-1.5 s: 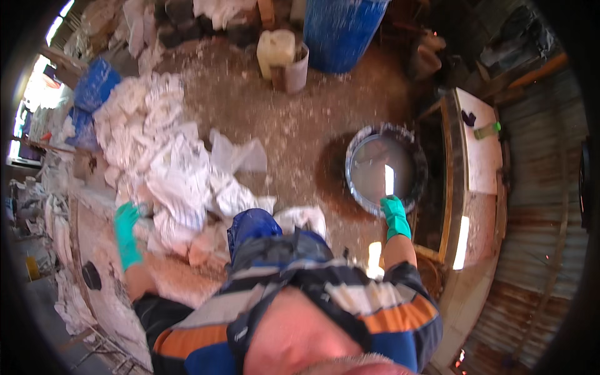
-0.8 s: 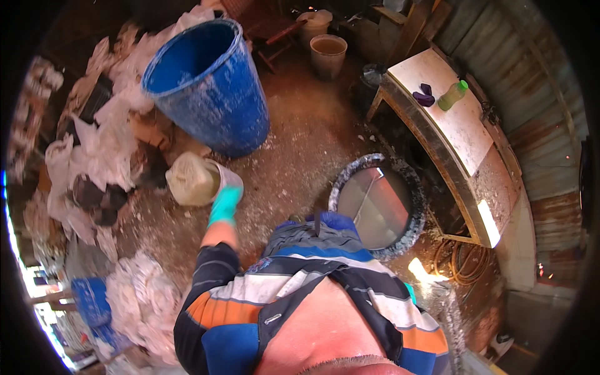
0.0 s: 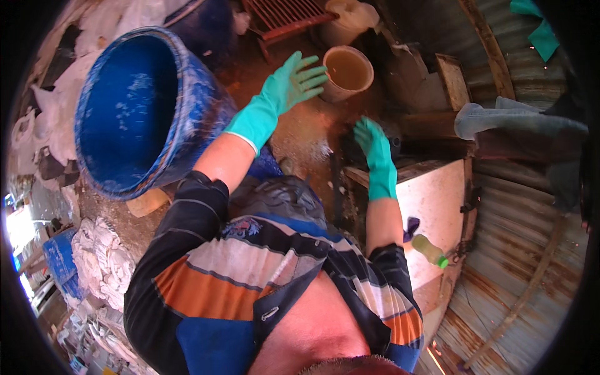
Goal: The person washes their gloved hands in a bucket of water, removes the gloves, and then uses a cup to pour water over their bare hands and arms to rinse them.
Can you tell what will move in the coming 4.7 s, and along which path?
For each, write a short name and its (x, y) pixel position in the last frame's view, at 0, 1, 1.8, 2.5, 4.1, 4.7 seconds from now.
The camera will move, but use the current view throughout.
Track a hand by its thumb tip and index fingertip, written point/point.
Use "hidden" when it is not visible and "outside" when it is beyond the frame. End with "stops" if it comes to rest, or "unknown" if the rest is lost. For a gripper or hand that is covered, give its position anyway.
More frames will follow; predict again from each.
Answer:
green rubber glove: (277, 98) (320, 75) (319, 96) (318, 101) (326, 87) (333, 84)
left hand: (297, 55)/(317, 61) (339, 57)/(340, 64) (334, 83)/(338, 90) (334, 89)/(337, 92) (347, 78)/(344, 83) (350, 75)/(344, 75)
right hand: (370, 125)/(365, 120) (361, 64)/(353, 68) (338, 76)/(333, 82) (334, 81)/(335, 82) (354, 77)/(342, 75) (364, 70)/(348, 67)

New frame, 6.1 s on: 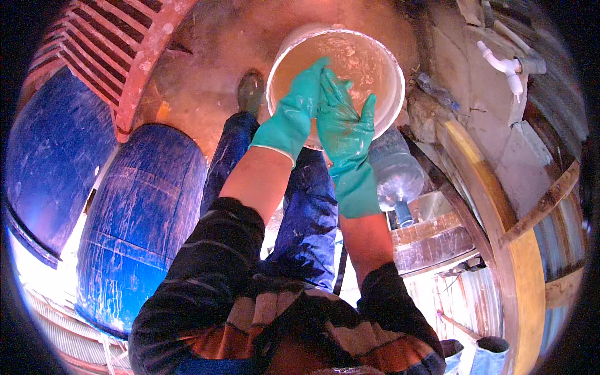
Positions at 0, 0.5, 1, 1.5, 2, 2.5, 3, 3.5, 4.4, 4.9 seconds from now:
green rubber glove: (292, 114) (295, 122) (295, 132) (312, 146) (307, 145) (301, 138) (298, 129) (297, 116) (293, 126) (302, 113)
left hand: (326, 55)/(342, 67) (335, 70)/(352, 67) (350, 89)/(351, 80) (367, 123)/(368, 91) (355, 113)/(354, 111) (347, 112)/(345, 109) (348, 99)/(345, 81) (322, 70)/(330, 70) (307, 71)/(320, 71) (353, 74)/(353, 78)
right hand: (376, 93)/(336, 74) (346, 73)/(325, 68) (335, 69)/(321, 67) (388, 91)/(348, 68) (399, 99)/(354, 71) (375, 99)/(331, 79) (366, 99)/(331, 78) (317, 92)/(318, 84) (309, 69)/(306, 64) (328, 79)/(330, 78)

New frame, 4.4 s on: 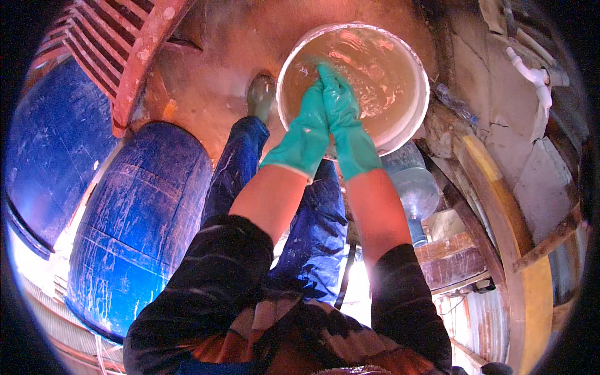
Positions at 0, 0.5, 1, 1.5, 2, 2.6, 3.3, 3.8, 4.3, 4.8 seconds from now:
green rubber glove: (305, 133) (316, 119) (334, 137) (306, 120) (311, 131) (307, 121) (323, 149) (296, 133) (301, 129) (310, 128)
left hand: (323, 74)/(337, 76) (372, 81)/(371, 85) (379, 89)/(360, 82) (356, 88)/(357, 89) (355, 91)/(359, 92) (361, 79)/(361, 84) (384, 102)/(373, 86) (367, 140)/(373, 88) (364, 112)/(363, 80) (357, 109)/(357, 85)
right hand: (326, 71)/(322, 67) (345, 85)/(347, 85) (351, 96)/(353, 93) (331, 90)/(338, 76) (324, 101)/(333, 84) (376, 84)/(351, 74) (378, 100)/(360, 83) (339, 102)/(324, 98) (356, 79)/(339, 77) (380, 79)/(347, 77)

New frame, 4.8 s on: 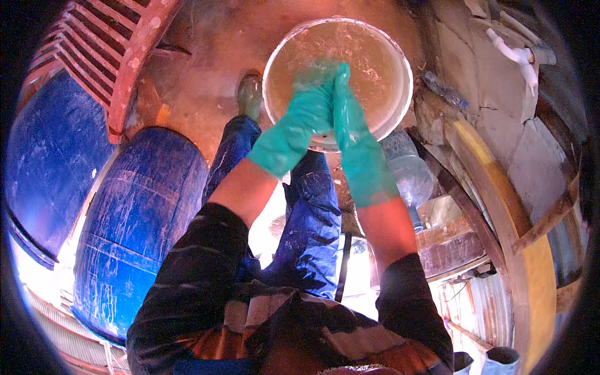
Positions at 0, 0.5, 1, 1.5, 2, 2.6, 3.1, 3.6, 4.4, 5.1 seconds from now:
green rubber glove: (295, 124) (291, 123) (302, 137) (301, 144) (287, 120) (295, 135) (300, 111) (300, 124) (296, 112) (298, 112)
left hand: (340, 101)/(338, 78) (284, 60)/(328, 55) (331, 64)/(349, 72) (330, 70)/(346, 73) (267, 64)/(311, 51) (356, 80)/(343, 72) (349, 83)/(313, 68) (333, 69)/(336, 70) (322, 82)/(314, 82) (327, 87)/(320, 86)
right hand: (358, 70)/(327, 70) (421, 100)/(366, 61) (356, 68)/(340, 74) (347, 69)/(330, 76) (419, 97)/(369, 62) (327, 93)/(337, 76) (312, 119)/(312, 108) (378, 96)/(326, 78) (328, 77)/(333, 77) (339, 89)/(340, 86)

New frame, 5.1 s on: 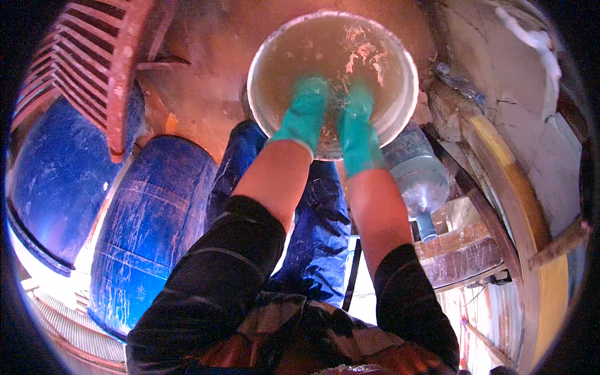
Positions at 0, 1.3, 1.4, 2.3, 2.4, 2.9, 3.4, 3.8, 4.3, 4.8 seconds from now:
green rubber glove: (304, 114) (262, 331) (273, 336) (317, 362) (312, 365) (327, 311) (307, 336) (320, 343) (299, 312) (281, 321)
left hand: (333, 86)/(326, 85) (399, 353)/(445, 340) (394, 355)/(438, 340) (354, 367)/(371, 346) (346, 368)/(360, 350) (325, 315)/(327, 306) (308, 338)/(309, 326) (312, 347)/(311, 339) (289, 318)/(287, 312) (268, 322)/(267, 317)
right hand: (345, 88)/(347, 85) outside outside (393, 306)/(386, 295) (387, 308)/(381, 295) (344, 317)/(340, 314) (323, 317)/(320, 317) (320, 333)/(317, 331) (295, 321)/(292, 321) (270, 323)/(272, 320)

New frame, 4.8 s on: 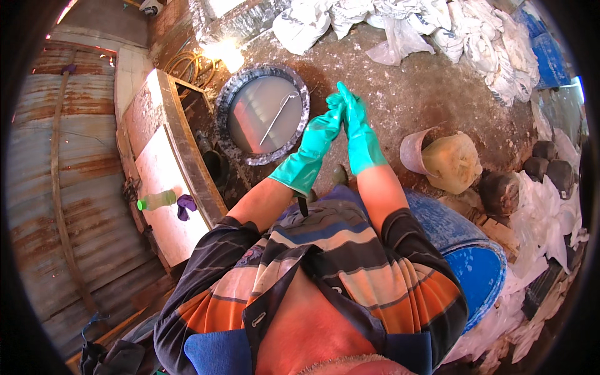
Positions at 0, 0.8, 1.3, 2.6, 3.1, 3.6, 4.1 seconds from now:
green rubber glove: (311, 150) (378, 95) (352, 17) outside outside outside (200, 7)
left hand: (342, 116)/(344, 113) (380, 89)/(384, 75) (314, 46)/(319, 52) outside outside outside outside
right hand: (342, 90)/(337, 94) (394, 70)/(394, 73) outside outside outside outside outside

